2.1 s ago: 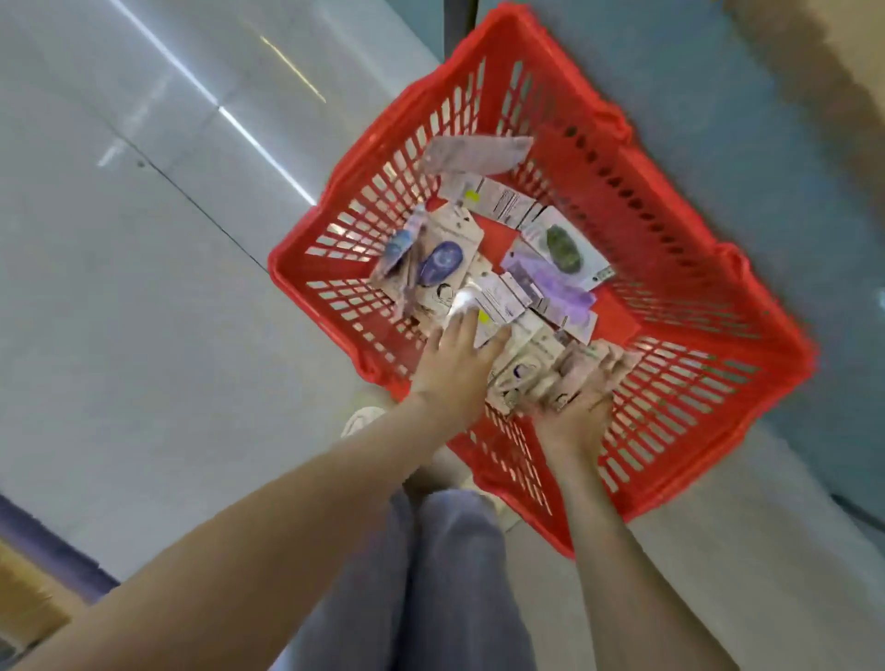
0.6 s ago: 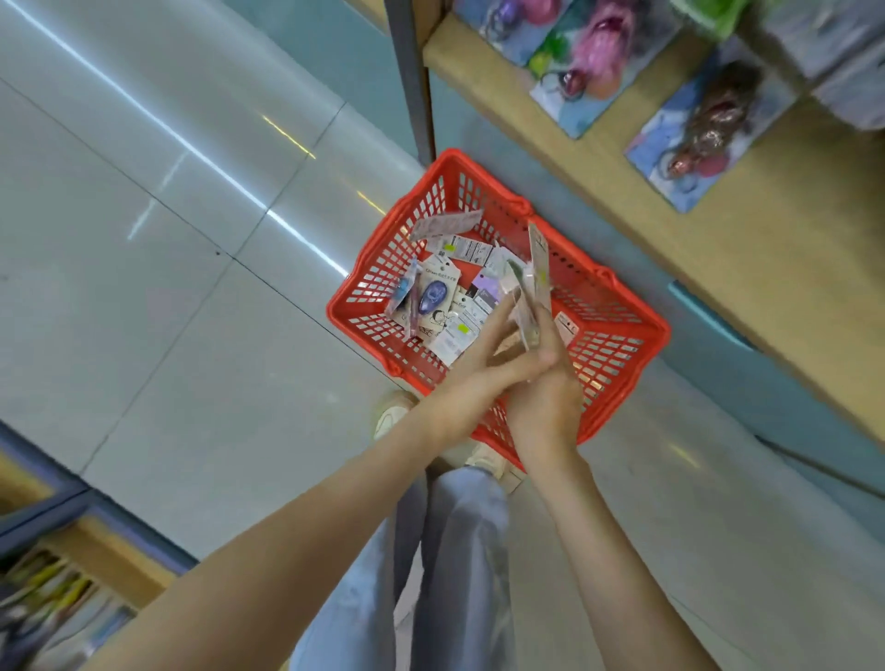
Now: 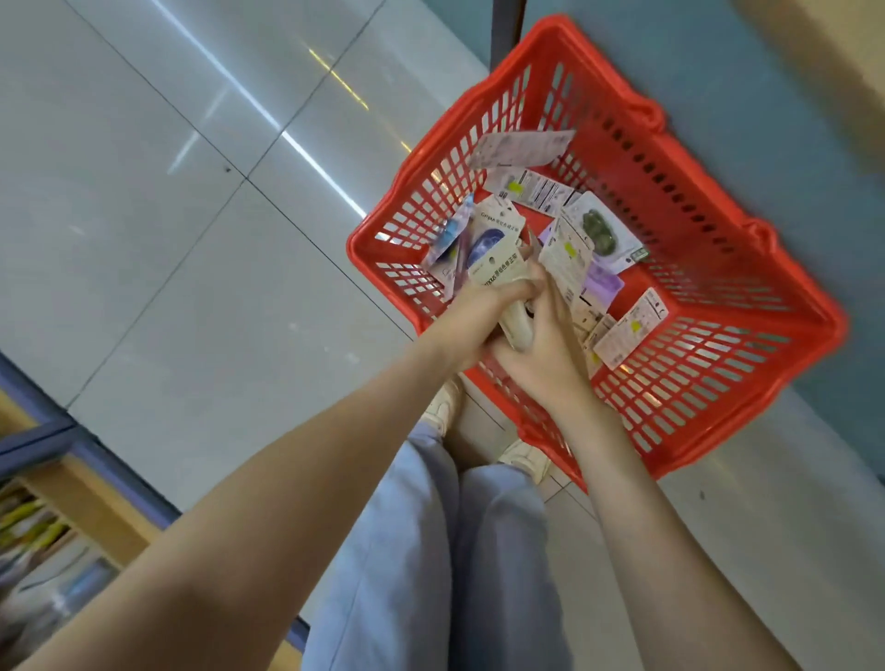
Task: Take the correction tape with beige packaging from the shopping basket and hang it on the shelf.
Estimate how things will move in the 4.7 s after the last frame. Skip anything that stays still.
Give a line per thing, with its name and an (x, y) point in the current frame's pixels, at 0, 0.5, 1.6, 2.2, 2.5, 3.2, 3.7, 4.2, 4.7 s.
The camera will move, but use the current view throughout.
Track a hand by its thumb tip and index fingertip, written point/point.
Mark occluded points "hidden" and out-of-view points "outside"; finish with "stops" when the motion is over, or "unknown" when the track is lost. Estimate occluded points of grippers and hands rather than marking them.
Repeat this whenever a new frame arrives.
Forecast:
beige pack of pink correction tape: (567, 256) (547, 267) hidden hidden hidden hidden hidden hidden hidden
beige pack of white correction tape: (507, 288) (461, 245) hidden hidden hidden hidden hidden hidden hidden
left hand: (539, 294)/(545, 274) (484, 256)/(468, 244) unknown
right hand: (493, 341)/(530, 258) (519, 285)/(592, 241) unknown

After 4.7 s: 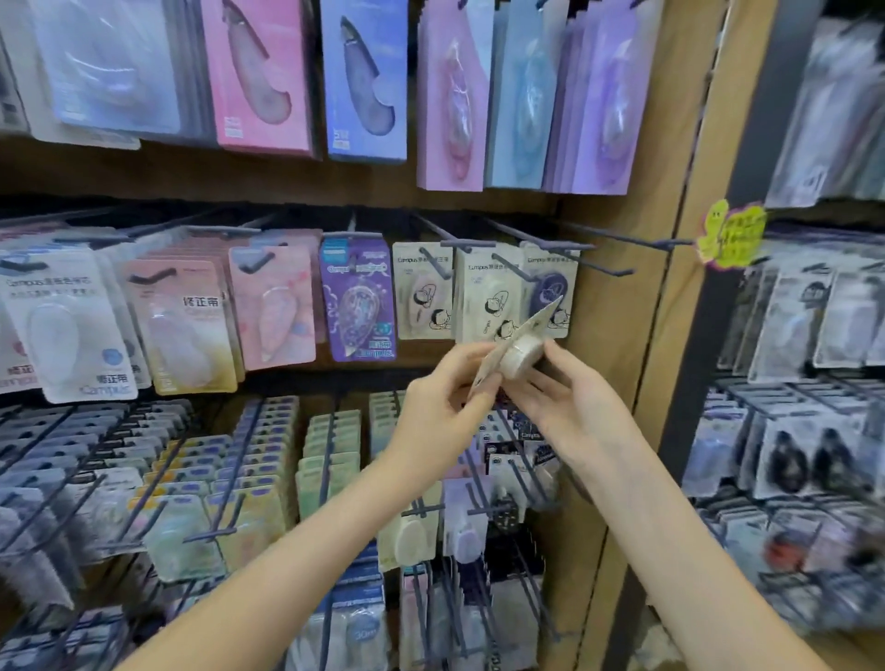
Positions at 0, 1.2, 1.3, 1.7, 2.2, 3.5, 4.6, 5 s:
beige pack of white correction tape: (514, 351) (541, 331) (533, 344) (499, 378) (537, 330) hidden hidden hidden
left hand: (494, 373)/(505, 348) (520, 398)/(517, 331) (522, 411)/(530, 360) (499, 362)/(500, 362) (405, 339)/(404, 280) outside outside outside
right hand: (538, 340)/(516, 343) (502, 347)/(557, 274) (513, 350)/(558, 296) (513, 412)/(502, 336) (507, 340)/(553, 261) outside outside outside

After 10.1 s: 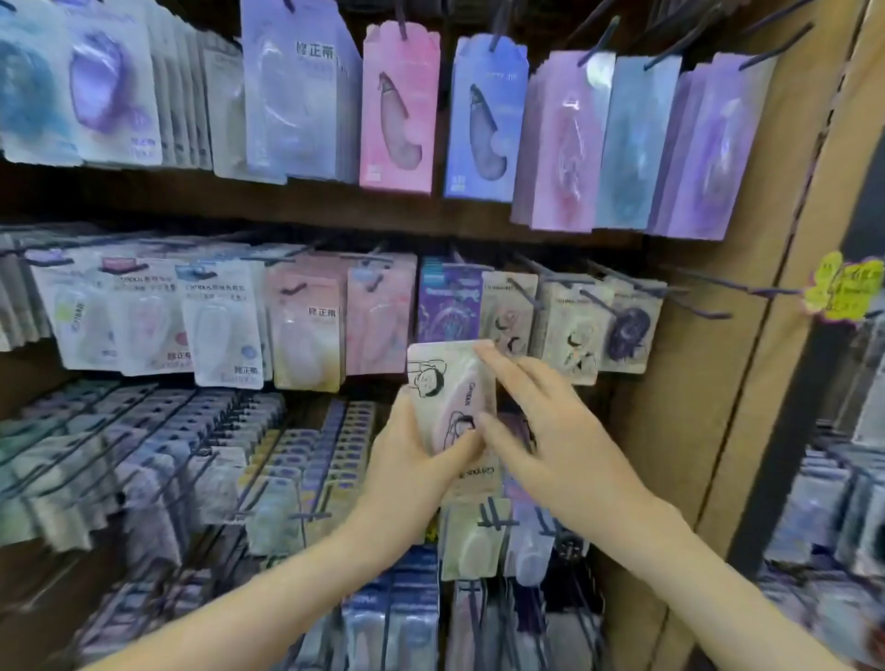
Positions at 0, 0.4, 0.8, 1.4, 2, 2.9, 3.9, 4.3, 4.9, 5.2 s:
beige pack of pink correction tape: (454, 408) (502, 448) (506, 464) (526, 420) (555, 361) (543, 364) (508, 312) stops
left hand: (489, 428)/(464, 378) (516, 468)/(502, 423) (518, 474)/(514, 446) (501, 386)/(512, 385) (457, 378)/(465, 320) (452, 375)/(469, 310) (424, 432)/(432, 368) outside outside outside
right hand: (473, 411)/(469, 339) (504, 424)/(529, 374) (527, 500)/(499, 433) (498, 437)/(514, 361) (518, 375)/(556, 308) (507, 370)/(549, 295) (467, 394)/(497, 339) outside outside outside

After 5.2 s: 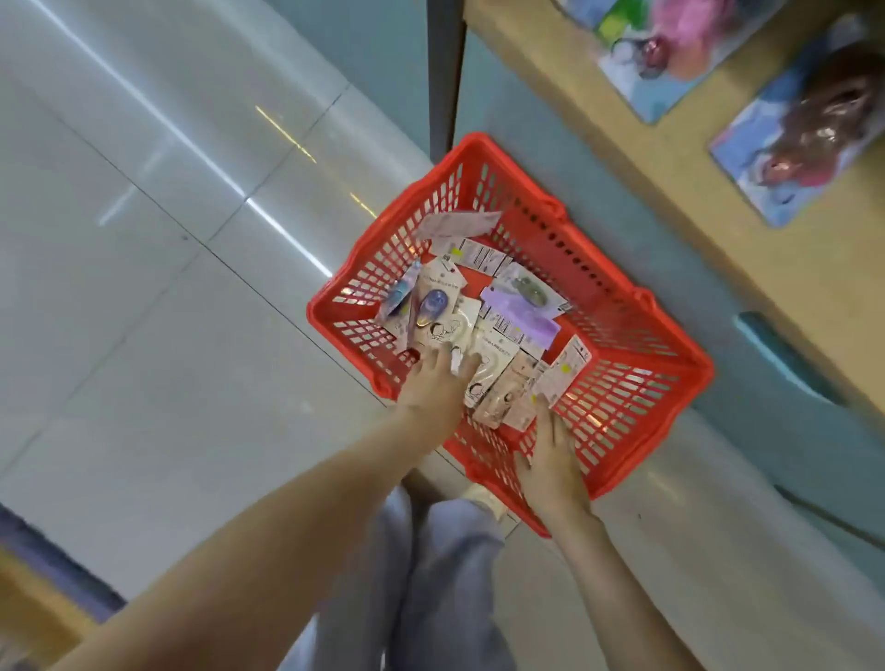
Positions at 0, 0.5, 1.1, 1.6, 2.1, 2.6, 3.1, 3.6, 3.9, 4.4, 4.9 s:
beige pack of white correction tape: (488, 362) (491, 354) (628, 408) hidden hidden hidden hidden hidden hidden hidden hidden
left hand: (448, 393)/(474, 342) (480, 369)/(472, 339) (702, 510)/(557, 293) unknown
right hand: (518, 451)/(543, 393) (485, 400)/(524, 379) (768, 660)/outside unknown

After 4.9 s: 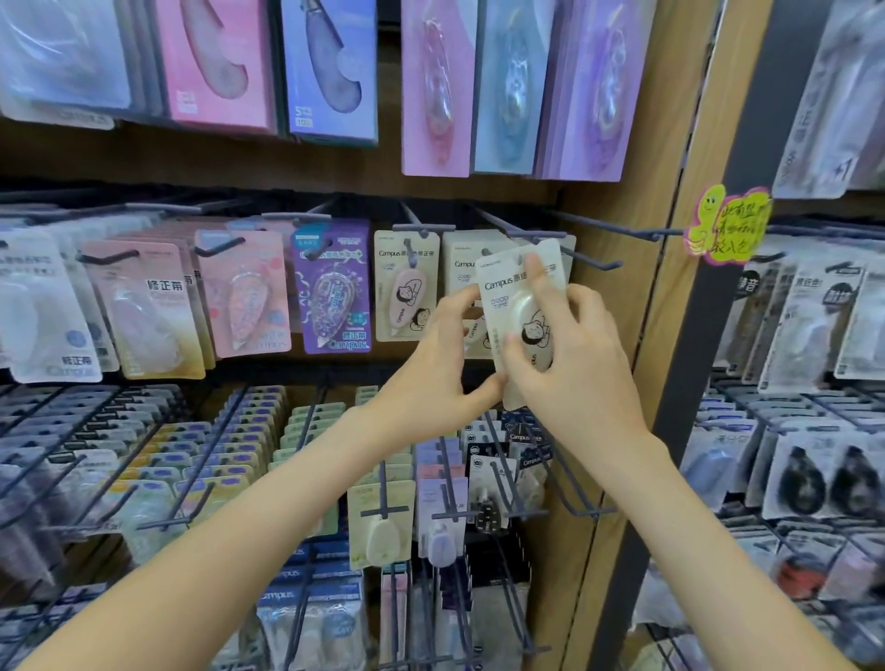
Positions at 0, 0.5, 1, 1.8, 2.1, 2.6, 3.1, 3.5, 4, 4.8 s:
beige pack of white correction tape: (524, 318) (510, 334) (481, 295) hidden hidden hidden hidden hidden hidden hidden
left hand: (509, 369)/(488, 277) (495, 378)/(469, 292) (455, 368)/(448, 302) outside outside outside outside outside outside outside
right hand: (508, 336)/(533, 251) (493, 338)/(522, 258) (462, 343)/(492, 269) outside outside outside outside outside outside outside

